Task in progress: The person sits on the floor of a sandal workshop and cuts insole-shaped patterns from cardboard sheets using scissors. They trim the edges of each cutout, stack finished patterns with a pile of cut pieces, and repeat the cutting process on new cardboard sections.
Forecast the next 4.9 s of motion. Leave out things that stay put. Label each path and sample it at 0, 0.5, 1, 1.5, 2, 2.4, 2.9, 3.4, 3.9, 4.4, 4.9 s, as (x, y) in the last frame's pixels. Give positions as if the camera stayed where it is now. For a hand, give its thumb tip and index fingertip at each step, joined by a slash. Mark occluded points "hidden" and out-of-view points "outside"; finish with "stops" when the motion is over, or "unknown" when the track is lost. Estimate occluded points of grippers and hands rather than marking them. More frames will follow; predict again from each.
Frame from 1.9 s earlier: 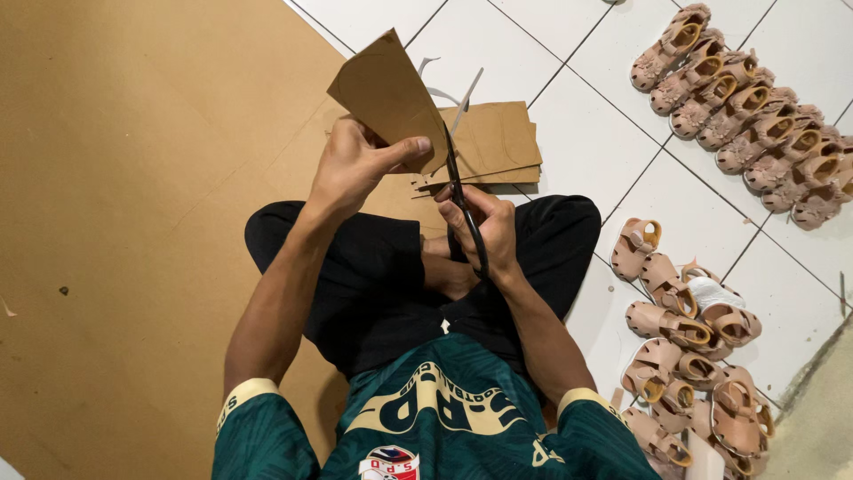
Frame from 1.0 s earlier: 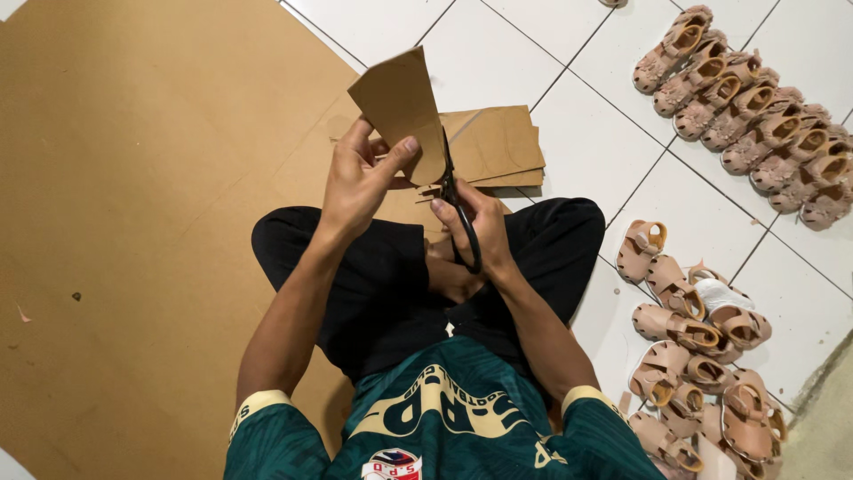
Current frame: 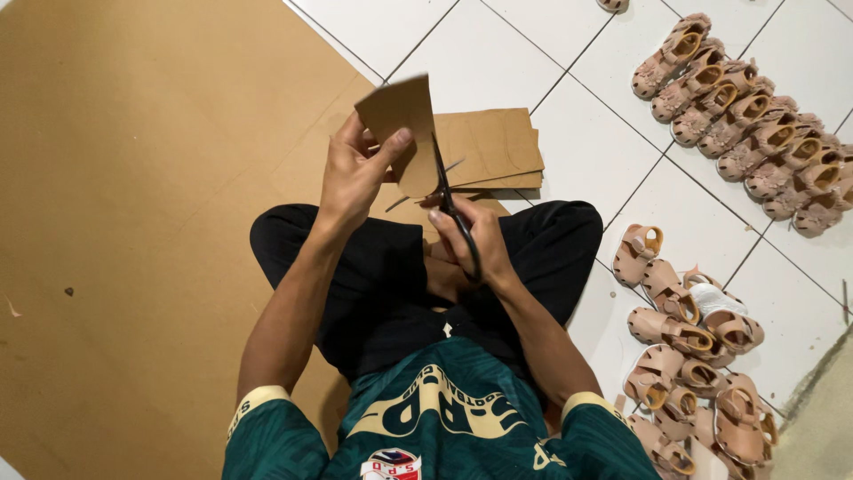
black scissors: (446, 200) (459, 203) (460, 204) (462, 212) (463, 212) (462, 211) (457, 211) (460, 215) (462, 221) (443, 200) (446, 185)
cardboard insole cutout: (404, 133) (420, 152) (425, 160) (430, 186) (432, 196) (431, 202) (423, 204) (416, 205) (406, 205) (395, 156) (398, 171)
left hand: (408, 132)/(398, 106) (423, 157)/(417, 136) (427, 159)/(423, 139) (426, 165)/(427, 145) (434, 173)/(431, 156) (435, 178)/(433, 164) (431, 179)/(429, 169) (430, 183)/(420, 178) (423, 189)/(420, 182) (411, 142)/(388, 113) (415, 167)/(395, 138)
right hand: (437, 215)/(429, 210) (438, 204)/(438, 182) (442, 212)/(441, 198) (449, 216)/(439, 192) (451, 216)/(445, 193) (448, 217)/(446, 194) (444, 221)/(444, 209) (448, 227)/(446, 214) (454, 236)/(453, 230) (427, 205)/(426, 200) (429, 191)/(429, 197)

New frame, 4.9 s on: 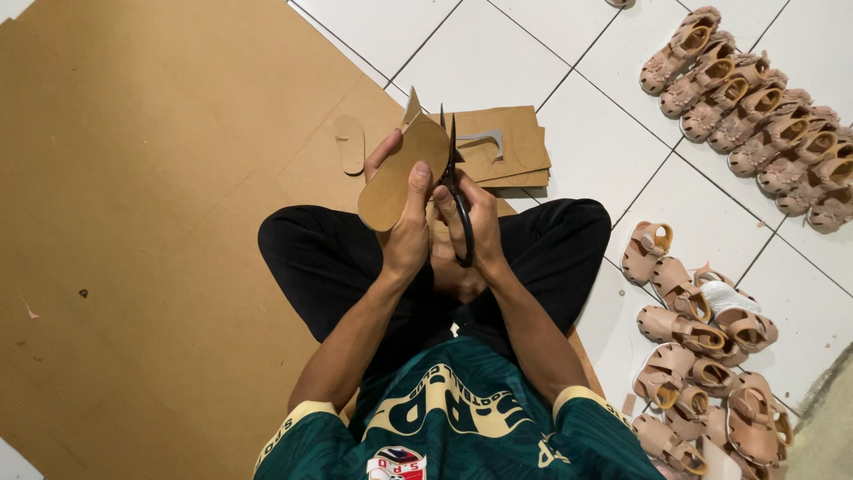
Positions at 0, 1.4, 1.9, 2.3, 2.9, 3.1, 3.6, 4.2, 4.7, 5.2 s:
black scissors: (452, 184) (464, 198) (448, 189) (449, 181) (453, 181) (455, 181) (455, 184) (459, 188) (459, 193) (459, 197)
cardboard insole cutout: (404, 171) (394, 163) (381, 144) (386, 157) (388, 159) (389, 157) (388, 150) (390, 140) (391, 132) (387, 126)
left hand: (421, 166)/(400, 137) (413, 164)/(409, 125) (406, 144)/(399, 120) (413, 157)/(407, 132) (418, 162)/(412, 135) (416, 161)/(413, 137) (418, 158)/(423, 158) (422, 157)/(423, 156) (421, 153)/(418, 148) (421, 153)/(413, 144)
right hand: (435, 190)/(436, 196) (446, 208)/(447, 205) (441, 199)/(425, 181) (433, 189)/(433, 183) (437, 190)/(438, 193) (440, 191)/(438, 191) (439, 196)/(440, 194) (441, 201)/(438, 184) (443, 205)/(442, 194) (442, 211)/(443, 205)

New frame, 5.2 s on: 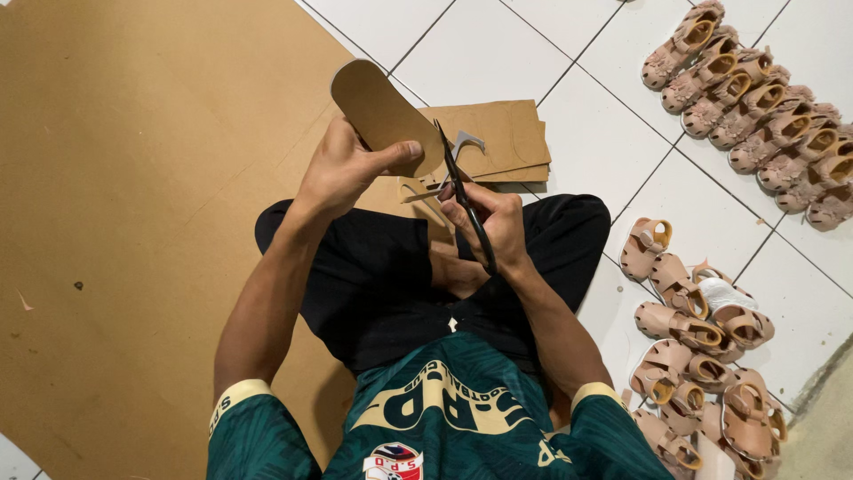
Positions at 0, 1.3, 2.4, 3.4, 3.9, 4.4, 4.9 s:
black scissors: (458, 192) (461, 199) (469, 203) (473, 219) (501, 171) (478, 185) (473, 210)
cardboard insole cutout: (386, 119) (389, 123) (393, 136) (380, 171) (371, 151) (424, 186) (405, 196)
left hand: (420, 147)/(412, 138) (414, 156)/(405, 149) (418, 166)/(410, 163) (413, 201)/(410, 187) (376, 161)/(390, 150) (446, 192)/(431, 161) (426, 197)/(425, 180)
right hand: (441, 206)/(442, 199) (443, 216)/(446, 207) (450, 210)/(455, 208) (451, 251)/(464, 207) (466, 189)/(473, 173) (451, 196)/(457, 160) (462, 251)/(483, 203)

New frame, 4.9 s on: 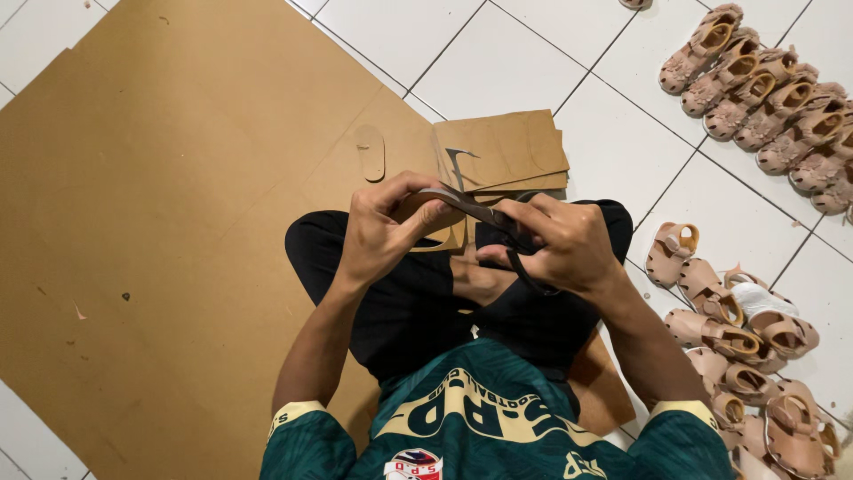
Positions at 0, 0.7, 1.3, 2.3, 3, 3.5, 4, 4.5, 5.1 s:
black scissors: (490, 217) (501, 221) (509, 190) (529, 173) (501, 188) (487, 225) (494, 235) (525, 215) (517, 215)
cardboard insole cutout: (424, 205) (425, 204) (432, 181) (451, 215) (461, 228) (426, 225) (423, 226) (441, 168) (436, 160)
left hand: (444, 206)/(443, 190) (438, 203)/(438, 187) (438, 180)/(423, 158) (414, 201)/(406, 175) (457, 203)/(450, 176) (439, 213)/(439, 201) (441, 223)/(443, 208) (413, 174)/(399, 144) (412, 178)/(404, 161)
right hand: (481, 258)/(501, 211) (486, 253)/(500, 214) (473, 217)/(483, 193) (481, 196)/(498, 167) (477, 203)/(488, 168) (482, 262)/(497, 217) (490, 271)/(504, 227) (502, 234)/(519, 201) (500, 228)/(506, 220)

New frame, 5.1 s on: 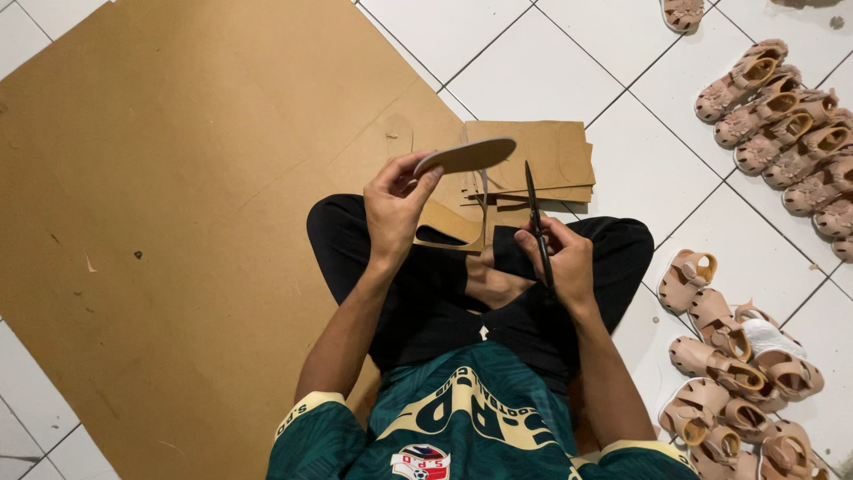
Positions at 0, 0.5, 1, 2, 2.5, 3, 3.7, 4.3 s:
black scissors: (536, 223) (525, 229) (531, 233) (511, 219) (498, 208) (509, 219) (512, 216) (517, 220)
cardboard insole cutout: (465, 157) (464, 154) (401, 142) stops
cardboard sheet with insole-shaped hole: (450, 224) (450, 224) (450, 225) (429, 144) (439, 65) (483, 86) (490, 110) (492, 118)
left hand: (439, 172)/(433, 155) (436, 167)/(420, 153) (448, 193)/(409, 171) (464, 170)/(456, 155) (463, 136)/(451, 96) (477, 156)/(468, 114) (482, 148)/(464, 110) (490, 162)/(474, 124)
right hand: (517, 233)/(524, 227) (507, 239)/(514, 234) (513, 239)/(513, 241) (480, 212)/(496, 202) (487, 215)/(487, 192) (494, 231)/(494, 207) (497, 229)/(497, 217) (503, 229)/(498, 223)

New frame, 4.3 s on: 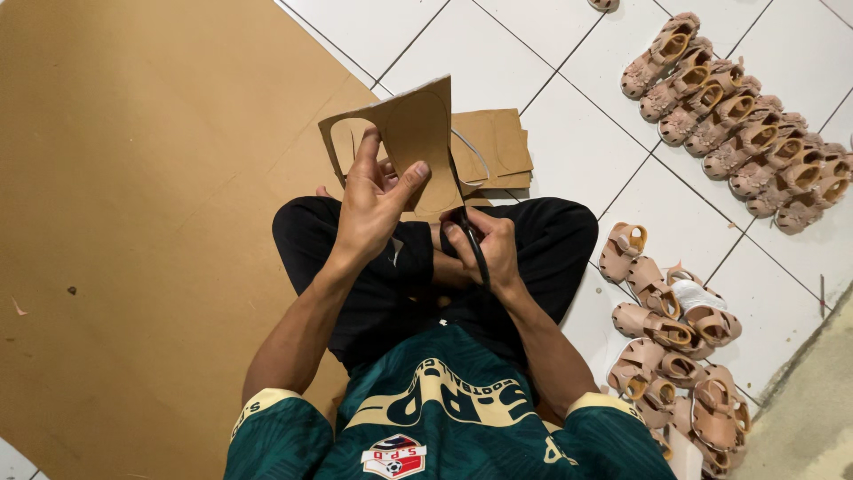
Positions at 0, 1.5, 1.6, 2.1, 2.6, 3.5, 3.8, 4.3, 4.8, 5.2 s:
black scissors: (462, 213) (472, 211) (471, 209) (471, 204) stops
cardboard sheet with insole-shaped hole: (403, 147) (418, 156) (418, 157) (422, 170) (425, 175) (428, 186) (428, 192) (423, 193) (418, 189) (417, 183)
left hand: (425, 165)/(407, 125) (432, 163)/(427, 148) (432, 163)/(427, 145) (436, 166)/(429, 127) (438, 168)/(435, 144) (444, 183)/(439, 166) (445, 187)/(435, 180) (443, 188)/(443, 142) (442, 187)/(441, 128) (441, 185)/(446, 124)
right hand: (450, 224)/(445, 217) (448, 207)/(443, 201) (450, 208)/(443, 202) (448, 205)/(448, 189) (447, 210)/(450, 182) (457, 205)/(456, 188) (460, 209)/(458, 189) (455, 206)/(454, 195) (458, 211)/(459, 197) (461, 212)/(459, 199)

